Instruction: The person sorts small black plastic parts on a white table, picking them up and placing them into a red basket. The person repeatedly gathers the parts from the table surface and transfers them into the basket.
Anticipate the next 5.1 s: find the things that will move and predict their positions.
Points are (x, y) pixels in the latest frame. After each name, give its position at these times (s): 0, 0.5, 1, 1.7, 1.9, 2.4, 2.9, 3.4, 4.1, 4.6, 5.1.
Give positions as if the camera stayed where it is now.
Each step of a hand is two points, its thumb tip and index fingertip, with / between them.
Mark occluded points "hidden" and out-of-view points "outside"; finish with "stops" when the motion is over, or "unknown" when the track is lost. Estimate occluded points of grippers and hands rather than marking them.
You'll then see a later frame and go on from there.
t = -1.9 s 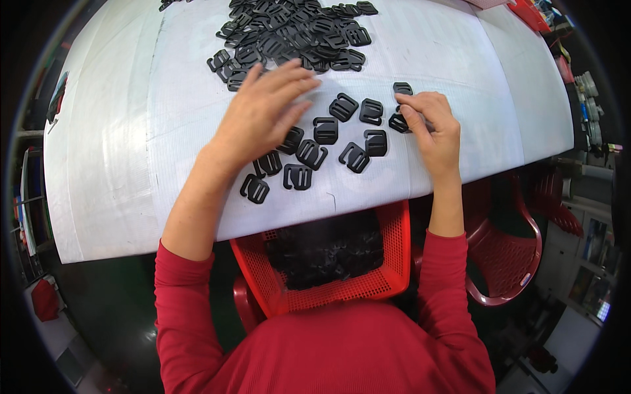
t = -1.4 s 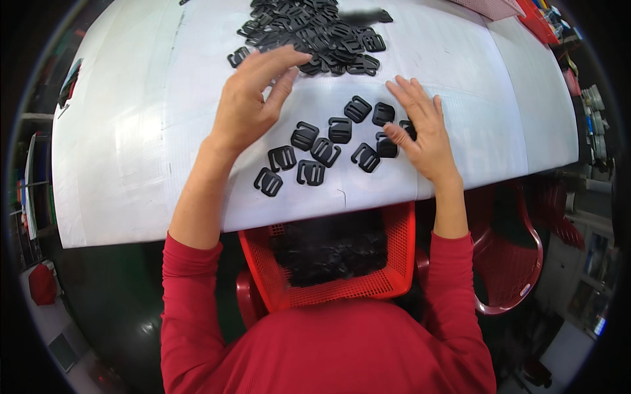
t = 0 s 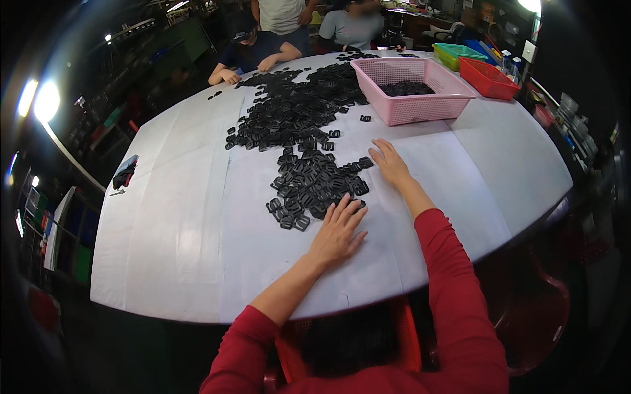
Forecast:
black plastic buckle: hidden hidden hidden (328, 261) (330, 277) stops
left hand: (360, 234)/(366, 211) (358, 233)/(363, 208) (349, 240)/(343, 207) (319, 288)/(322, 265) (319, 285)/(321, 261) (313, 287)/(317, 265) (316, 260)/(318, 240) (324, 247)/(323, 232) (318, 246)/(324, 230) (344, 223)/(345, 211) (351, 236)/(356, 221)
right hand: (370, 153)/(374, 141) (349, 157)/(348, 148) (346, 219)/(343, 206) (375, 256)/(372, 244) (355, 255)/(352, 241) (353, 259)/(351, 246) (346, 246)/(342, 240) (354, 207)/(355, 197) (346, 213)/(347, 200) (367, 213)/(365, 203) (379, 217)/(380, 205)

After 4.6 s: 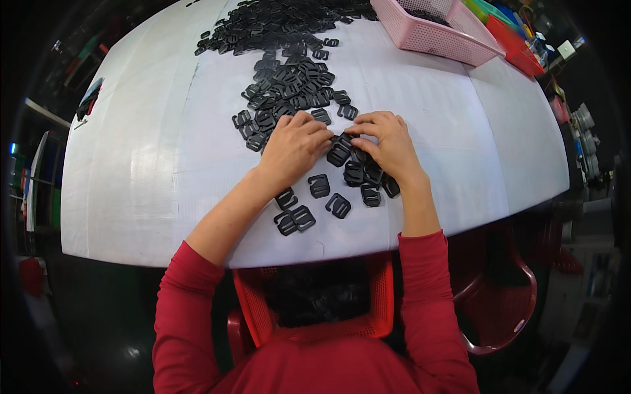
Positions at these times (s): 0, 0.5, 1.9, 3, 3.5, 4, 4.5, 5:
left hand: (326, 147)/(329, 134) (332, 166)/(341, 148) (328, 162)/(337, 152) (282, 132)/(290, 122) (243, 211)/(245, 197) (284, 220)/(286, 202) (281, 218)/(274, 186) (228, 202)/(233, 180)
right hand: (356, 140)/(356, 128) (371, 147)/(373, 132) (377, 164)/(379, 155) (401, 184)/(403, 174) (315, 232)/(313, 200) (309, 227)/(315, 217) (321, 223)/(326, 187) (322, 190)/(311, 172)

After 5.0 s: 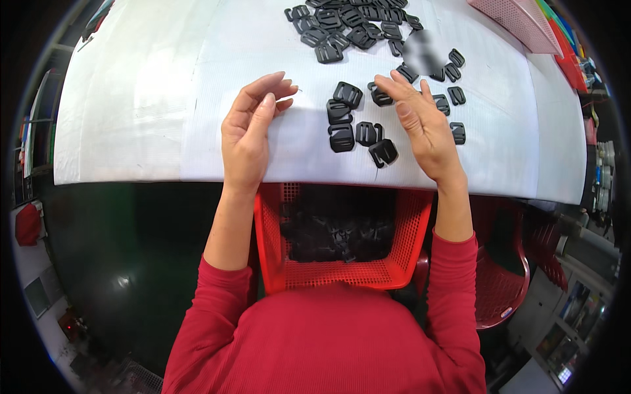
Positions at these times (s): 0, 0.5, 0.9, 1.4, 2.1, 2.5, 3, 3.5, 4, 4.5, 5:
black plastic buckle: (456, 133) (456, 133) (456, 133) (456, 133) (456, 133) (456, 133) (456, 133) (433, 147) hidden hidden hidden
black plastic buckle: hidden hidden (338, 110) (347, 139) (347, 139) (347, 139) (347, 139) (339, 137) hidden hidden hidden
black plastic buckle: (424, 102) (424, 102) (424, 102) (424, 102) (424, 102) (424, 102) (424, 102) (364, 152) (361, 174) hidden hidden
black plastic buckle: (456, 57) (456, 57) (456, 57) (460, 57) (437, 83) hidden hidden hidden hidden hidden hidden
left hand: (269, 98)/(279, 74) (293, 100)/(308, 88) (349, 108)/(367, 92) (408, 91)/(426, 67) (369, 106)/(383, 92) (344, 50)/(358, 45) (317, 44)/(341, 40) (351, 175)/(365, 146) (359, 193)/(371, 164) (313, 207)/(325, 201) (320, 35)/(313, 6)
right hand: (394, 105)/(378, 84) (335, 164)/(331, 128) (392, 187)/(394, 163) (458, 73)/(458, 57) (440, 99)/(438, 74) (433, 76)/(428, 52) (452, 117)/(444, 91) (437, 136)/(436, 100) (380, 154)/(380, 113) (400, 185)/(388, 159) (362, 34)/(370, 15)

